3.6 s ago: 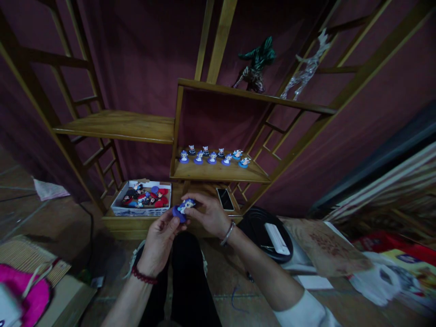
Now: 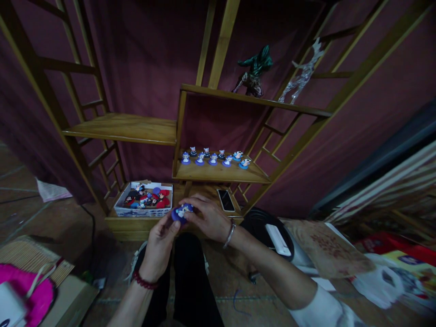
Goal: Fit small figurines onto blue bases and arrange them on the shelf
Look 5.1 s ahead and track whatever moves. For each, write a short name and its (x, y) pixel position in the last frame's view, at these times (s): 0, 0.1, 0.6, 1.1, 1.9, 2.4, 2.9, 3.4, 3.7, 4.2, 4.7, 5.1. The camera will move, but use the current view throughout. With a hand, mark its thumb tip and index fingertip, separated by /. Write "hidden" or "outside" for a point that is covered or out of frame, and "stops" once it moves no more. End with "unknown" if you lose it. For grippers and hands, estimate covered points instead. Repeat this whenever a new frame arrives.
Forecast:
purple and white figurine on blue base: (181, 213) (181, 213) (180, 215) (180, 219) (180, 218) (179, 216) (180, 215) (179, 216) (177, 218) (177, 222) (177, 224) (177, 221)
left hand: (179, 222)/(179, 210) (178, 223)/(180, 212) (175, 223)/(179, 213) (175, 224)/(178, 213) (175, 226)/(175, 212) (176, 227)/(173, 212) (177, 227)/(173, 211) (176, 226)/(176, 214) (175, 226)/(176, 216) (173, 228)/(176, 220) (173, 228)/(176, 221) (173, 228)/(173, 218)
right hand: (185, 214)/(179, 204) (185, 215)/(179, 204) (185, 216)/(177, 206) (186, 219)/(175, 215) (182, 221)/(175, 211) (179, 220)/(179, 211) (179, 218)/(182, 211) (178, 220)/(177, 211) (178, 222)/(174, 211) (179, 225)/(170, 215) (178, 226)/(168, 219) (178, 224)/(172, 212)

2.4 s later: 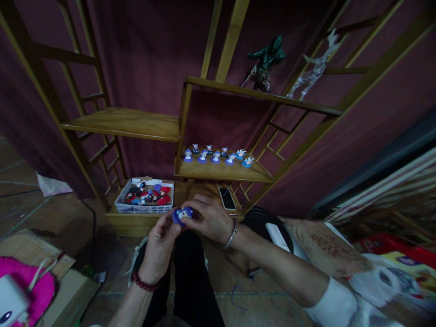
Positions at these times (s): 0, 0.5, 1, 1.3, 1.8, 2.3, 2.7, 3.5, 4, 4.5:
purple and white figurine on blue base: (182, 214) (183, 214) (181, 214) (180, 217) (180, 221) (180, 223) (180, 219) (180, 221) (179, 225) (179, 219)
left hand: (179, 225)/(176, 210) (180, 226)/(175, 209) (178, 225)/(178, 212) (177, 225)/(178, 214) (176, 226)/(179, 218) (175, 227)/(178, 220) (175, 227)/(175, 217) (175, 226)/(178, 218) (176, 229)/(178, 222) (174, 225)/(175, 216)
right hand: (182, 219)/(181, 210) (181, 217)/(184, 210) (181, 219)/(180, 210) (181, 221)/(176, 210) (182, 224)/(173, 213) (181, 226)/(171, 218) (181, 223)/(174, 211) (181, 225)/(172, 214) (182, 227)/(171, 221) (180, 222)/(173, 211)

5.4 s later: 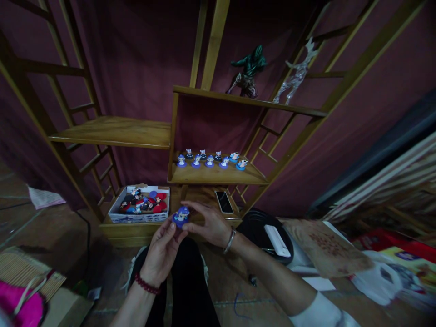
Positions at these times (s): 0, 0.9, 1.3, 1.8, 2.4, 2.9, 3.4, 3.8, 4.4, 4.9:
purple and white figurine on blue base: (181, 216) (208, 196) (213, 188) (213, 179) (212, 173) stops
left hand: (175, 224)/(175, 217) (205, 202)/(205, 194) (210, 192)/(208, 185) (214, 185)/(212, 178) (217, 182)/(216, 175) (214, 181)/(214, 176) stops
right hand: (183, 229)/(180, 203) (207, 206)/(207, 187) (211, 197)/(212, 179) (211, 188)/(214, 171) (211, 182)/(212, 166) (212, 178)/(212, 165) (212, 179)/(211, 165) (219, 175)/(219, 164) (224, 167)/(231, 161) (224, 167)/(231, 159)

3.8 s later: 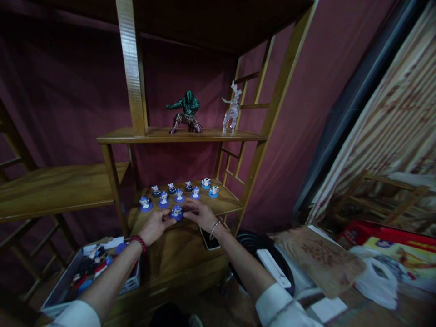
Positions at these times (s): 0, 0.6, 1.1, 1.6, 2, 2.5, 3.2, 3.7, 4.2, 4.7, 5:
right hand: (184, 215)/(183, 201) (194, 199)/(199, 191) (193, 198)/(199, 187) (195, 197)/(199, 191) (195, 197)/(199, 192) (196, 199)/(199, 193) (189, 205)/(189, 197) (179, 205)/(183, 194) stops

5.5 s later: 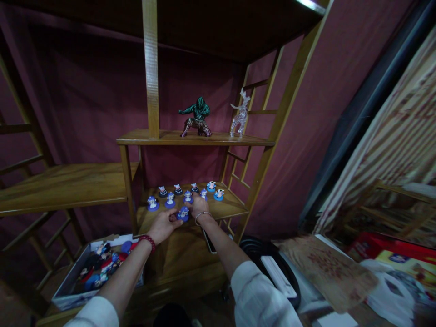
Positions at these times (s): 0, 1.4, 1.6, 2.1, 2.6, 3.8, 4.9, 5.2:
left hand: (183, 221)/(183, 215) (181, 222)/(181, 205) (180, 221)/(181, 207) (170, 216)/(175, 210) (171, 215)/(175, 209) (171, 215)/(176, 208) (177, 223)/(180, 208) (179, 225)/(181, 210)
right hand: (188, 204)/(191, 195) (183, 222)/(183, 207) (183, 221)/(182, 208) (183, 222)/(183, 208) stops

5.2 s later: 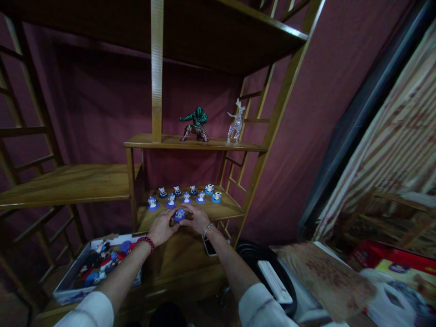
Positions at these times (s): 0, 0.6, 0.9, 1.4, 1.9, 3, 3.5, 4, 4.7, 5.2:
right hand: (180, 224)/(181, 205) (180, 224)/(180, 205) (181, 224)/(180, 206) (198, 209)/(193, 205) (198, 210)/(191, 201) (198, 210)/(194, 202) (197, 210)/(194, 202) (196, 211)/(189, 206) (187, 212)/(177, 202) (186, 212)/(178, 202)

